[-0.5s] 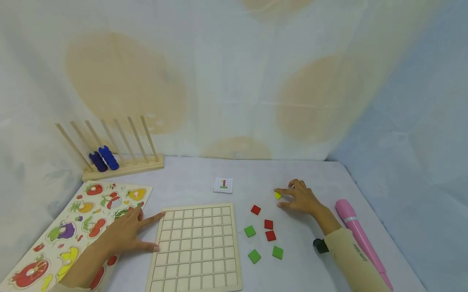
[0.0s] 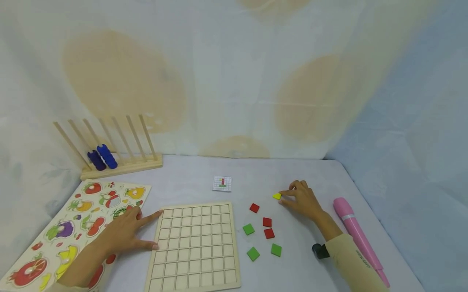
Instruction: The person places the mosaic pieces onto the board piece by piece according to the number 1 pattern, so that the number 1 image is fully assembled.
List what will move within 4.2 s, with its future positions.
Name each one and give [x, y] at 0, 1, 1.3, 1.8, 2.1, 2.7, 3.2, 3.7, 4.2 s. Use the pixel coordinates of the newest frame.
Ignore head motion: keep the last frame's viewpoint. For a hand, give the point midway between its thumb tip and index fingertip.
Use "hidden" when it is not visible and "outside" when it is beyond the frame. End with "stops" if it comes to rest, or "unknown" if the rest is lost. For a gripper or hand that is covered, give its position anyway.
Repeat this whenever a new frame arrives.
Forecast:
yellow mosaic piece: [277, 196] [263, 204] [248, 212] [223, 221] [209, 223] [196, 220] [188, 220] stops
right hand: [281, 197] [265, 205] [250, 213] [227, 222] [212, 222] [198, 219] [190, 220] [189, 222] [195, 217]

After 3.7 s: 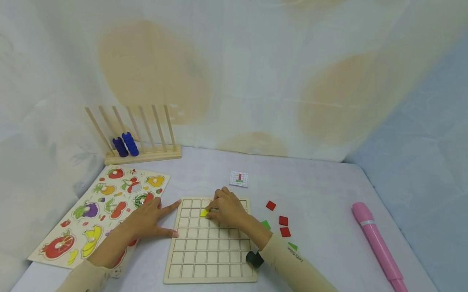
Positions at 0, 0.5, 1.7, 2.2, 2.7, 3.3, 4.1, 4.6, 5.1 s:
red square tile: [271, 205] [271, 205] [271, 205] [270, 205] [268, 207] [254, 207] [224, 212] [215, 212] [214, 212]
right hand: [207, 213] [213, 209] [273, 206] [272, 207] [270, 208] [255, 209] [225, 212] [217, 212] [217, 213]

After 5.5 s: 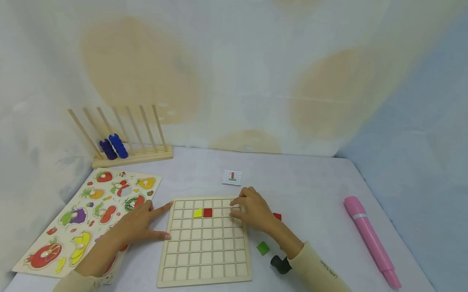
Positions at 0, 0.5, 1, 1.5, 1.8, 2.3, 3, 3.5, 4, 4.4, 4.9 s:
red square tile: [278, 217] [278, 217] [277, 217] [278, 219] [271, 220] [238, 221] [216, 222] [208, 222] stops
right hand: [231, 211] [265, 215] [278, 218] [279, 220] [273, 221] [240, 223] [217, 223] [210, 223] [208, 223] [233, 224] [274, 231]

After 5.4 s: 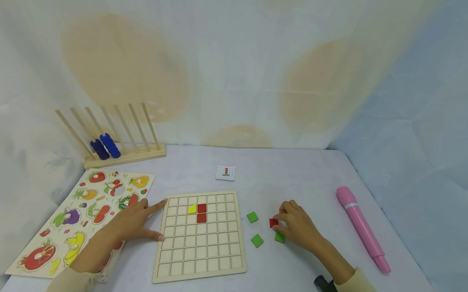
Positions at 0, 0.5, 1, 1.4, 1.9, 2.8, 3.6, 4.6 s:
red square tile: [273, 223] [275, 224] [271, 224] [253, 223] [230, 226] [202, 228] stops
right hand: [275, 224] [275, 227] [271, 225] [253, 224] [230, 227] [203, 228] [209, 226] [273, 235]

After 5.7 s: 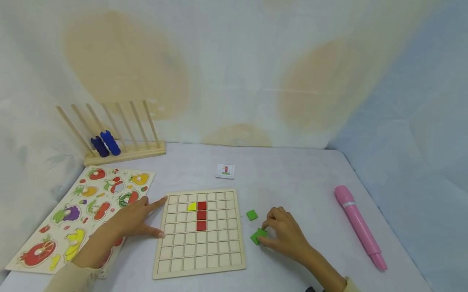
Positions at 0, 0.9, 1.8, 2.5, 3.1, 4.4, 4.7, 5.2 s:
green square tile: [261, 234] [215, 234] [190, 238] stops
green square tile: [252, 215] [252, 215] [252, 215] [252, 215] [252, 215] [236, 224] [223, 228] [206, 236]
right hand: [262, 236] [215, 236] [190, 239] [217, 227] [250, 219] [237, 224] [225, 228] [208, 236]

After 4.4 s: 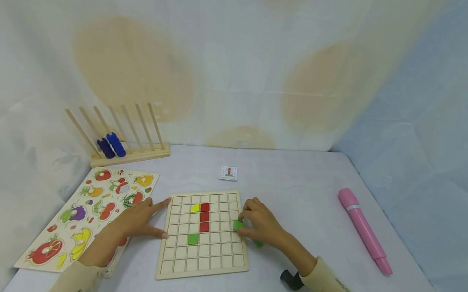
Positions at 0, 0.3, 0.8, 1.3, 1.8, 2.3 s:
green square tile: [238, 225] [226, 229] [209, 237] [204, 238] stops
right hand: [240, 226] [228, 230] [210, 237] [206, 240] [217, 236] [255, 238]

